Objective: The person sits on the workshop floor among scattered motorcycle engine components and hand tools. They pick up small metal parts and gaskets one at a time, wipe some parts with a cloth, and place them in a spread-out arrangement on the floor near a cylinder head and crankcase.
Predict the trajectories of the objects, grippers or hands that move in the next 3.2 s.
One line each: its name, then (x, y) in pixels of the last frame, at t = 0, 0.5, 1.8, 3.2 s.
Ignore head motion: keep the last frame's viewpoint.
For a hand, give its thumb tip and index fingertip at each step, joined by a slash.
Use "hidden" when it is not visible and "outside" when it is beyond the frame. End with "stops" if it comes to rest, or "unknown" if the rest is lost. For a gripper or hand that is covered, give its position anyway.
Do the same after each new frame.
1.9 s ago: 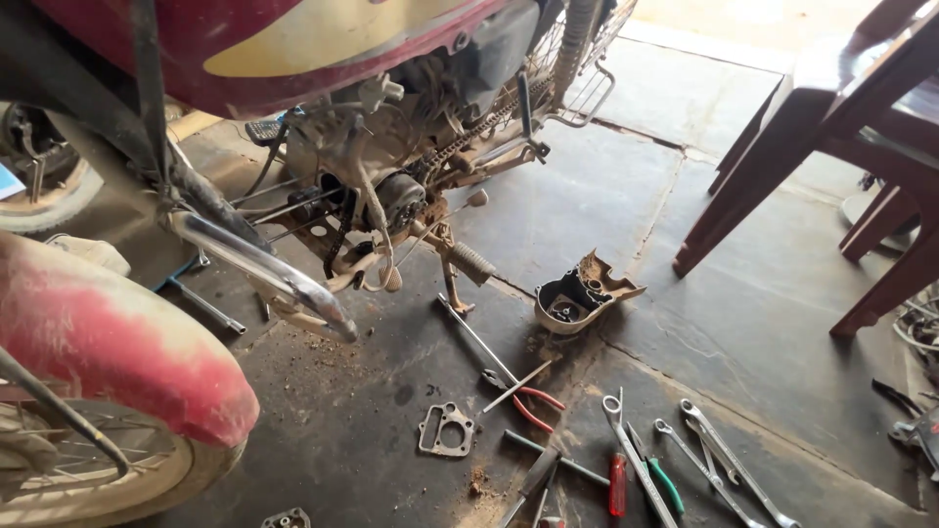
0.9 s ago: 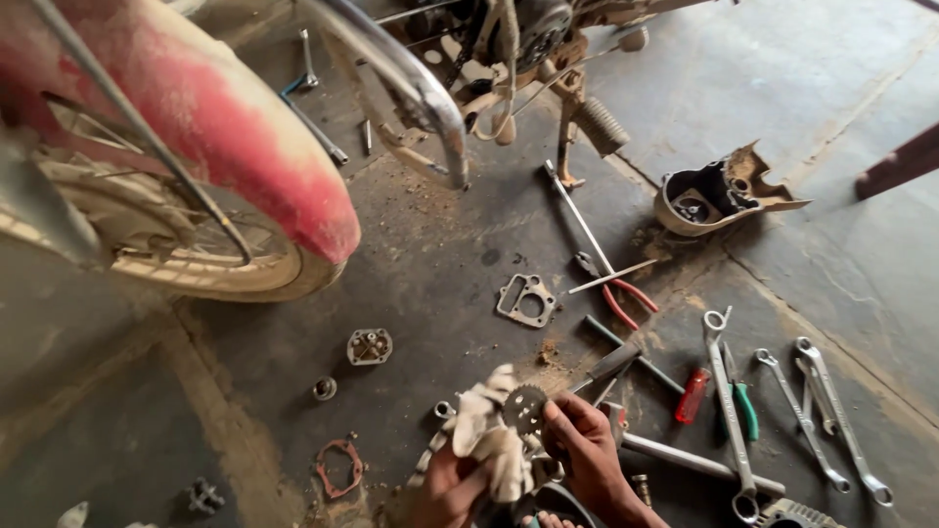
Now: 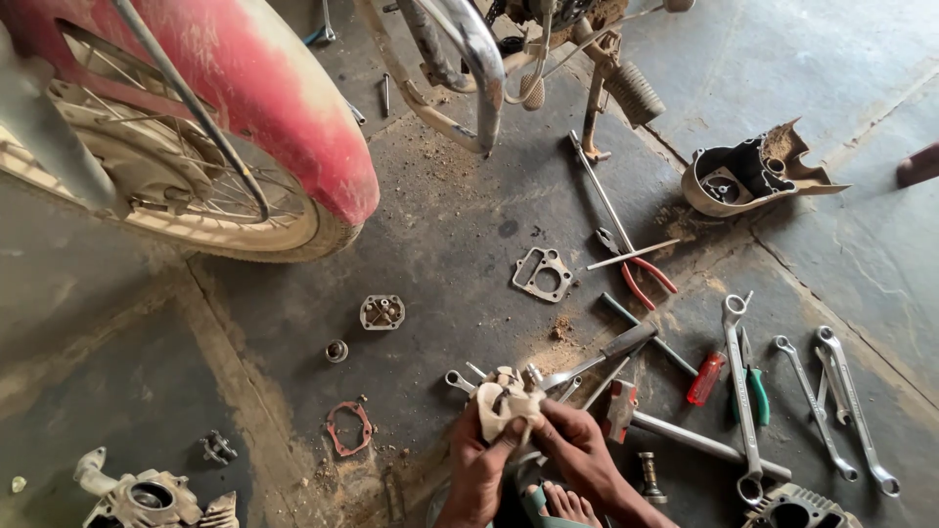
striped cream cloth: (506, 403) (491, 410) (510, 442) (508, 458)
left hand: (521, 419)/(514, 387) (468, 396)/(492, 415) (500, 421)/(520, 415) (493, 430)/(509, 420)
right hand: (540, 421)/(525, 415) (555, 403)/(541, 403) (536, 401)/(539, 411) (560, 422)/(548, 404)

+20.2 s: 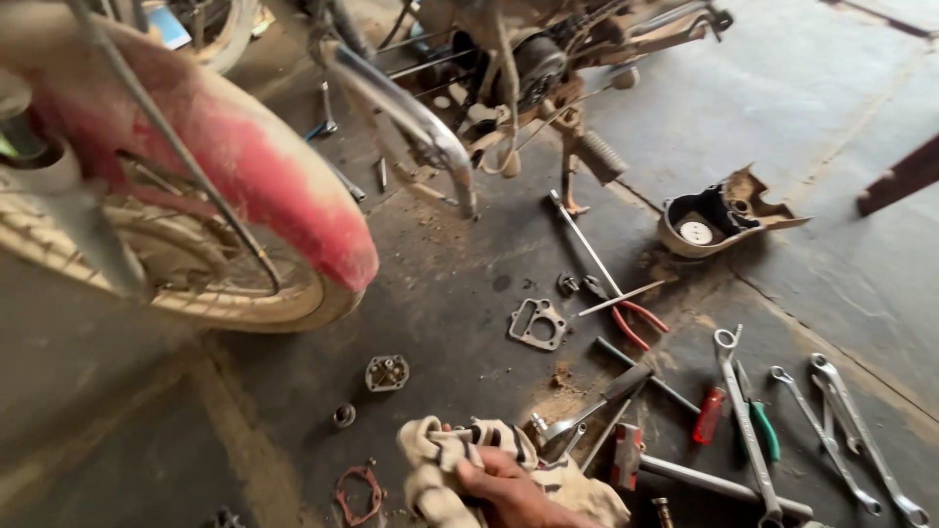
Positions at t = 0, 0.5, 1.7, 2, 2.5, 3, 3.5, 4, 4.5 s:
striped cream cloth: (462, 466) (425, 488) (505, 466) (585, 479) outside stops
right hand: (464, 483)/(432, 473) (427, 518)/(417, 497) (532, 493)/(525, 467) (584, 512)/(577, 488) outside stops

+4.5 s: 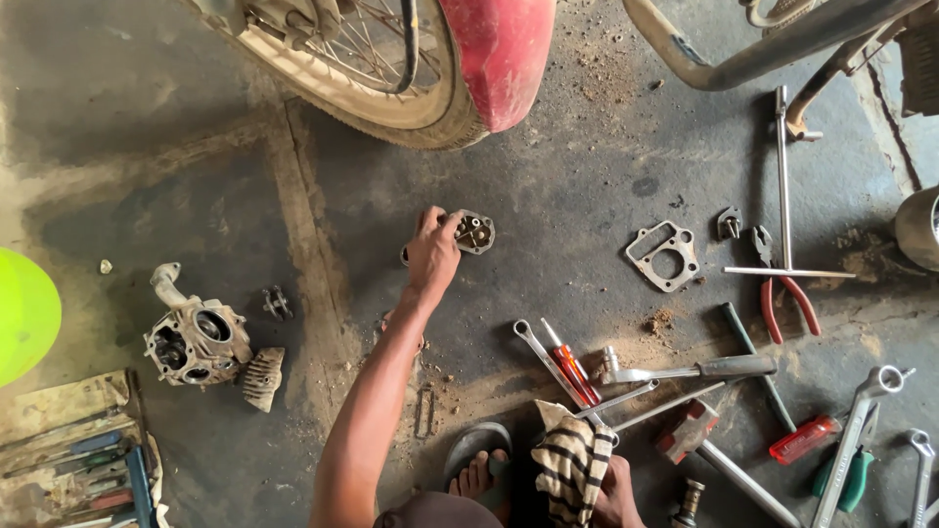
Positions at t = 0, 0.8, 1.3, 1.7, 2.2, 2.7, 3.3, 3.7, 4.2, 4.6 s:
left hand: (447, 232)/(458, 213) (449, 227)/(449, 222) (465, 235)/(465, 225) (452, 228)/(453, 216) (453, 227)/(454, 220) (482, 245)/(481, 236) (482, 247)/(486, 237) (487, 250)/(485, 245) (468, 243)/(464, 239) (468, 249)/(465, 248)

